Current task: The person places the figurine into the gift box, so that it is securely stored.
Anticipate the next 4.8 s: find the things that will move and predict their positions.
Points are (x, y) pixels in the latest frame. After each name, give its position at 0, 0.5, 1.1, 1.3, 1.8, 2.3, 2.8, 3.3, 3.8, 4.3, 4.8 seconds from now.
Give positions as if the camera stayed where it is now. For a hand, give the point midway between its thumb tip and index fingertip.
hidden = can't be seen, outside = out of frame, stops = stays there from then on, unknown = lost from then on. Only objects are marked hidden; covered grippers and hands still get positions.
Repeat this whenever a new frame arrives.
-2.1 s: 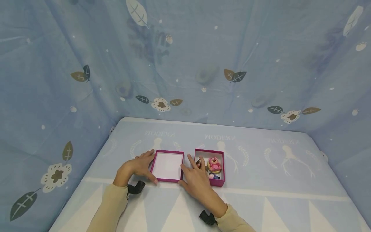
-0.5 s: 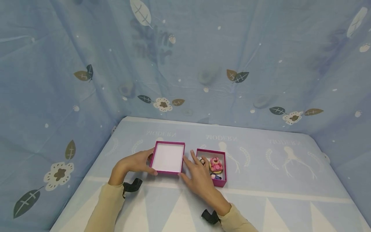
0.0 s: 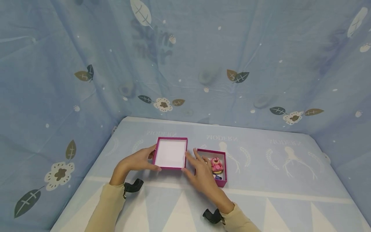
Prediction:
magenta gift box lid: (171, 153) (174, 152) (190, 146) (196, 145) (203, 143) (206, 142) (207, 142) (208, 139) (212, 137) (211, 141) (211, 143)
left hand: (160, 157) (163, 155) (178, 149) (184, 147) (192, 146) (194, 147) (194, 146) (194, 145) (196, 146) (194, 145) (196, 147)
right hand: (182, 162) (185, 159) (203, 154) (209, 153) (216, 150) (219, 149) (220, 148) (222, 146) (225, 144) (227, 147) (220, 150)

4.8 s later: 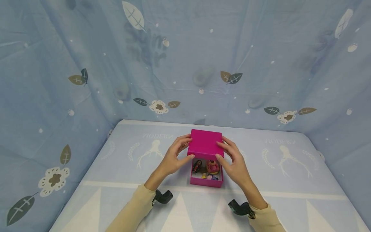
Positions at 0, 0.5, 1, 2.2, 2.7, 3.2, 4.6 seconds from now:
magenta gift box lid: (206, 144) (205, 146) (205, 146) (205, 151) (206, 160) (206, 162) (207, 164)
left hand: (191, 148) (193, 150) (195, 152) (194, 156) (196, 165) (197, 167) (198, 170)
right hand: (215, 150) (212, 152) (212, 153) (209, 159) (210, 169) (210, 170) (211, 173)

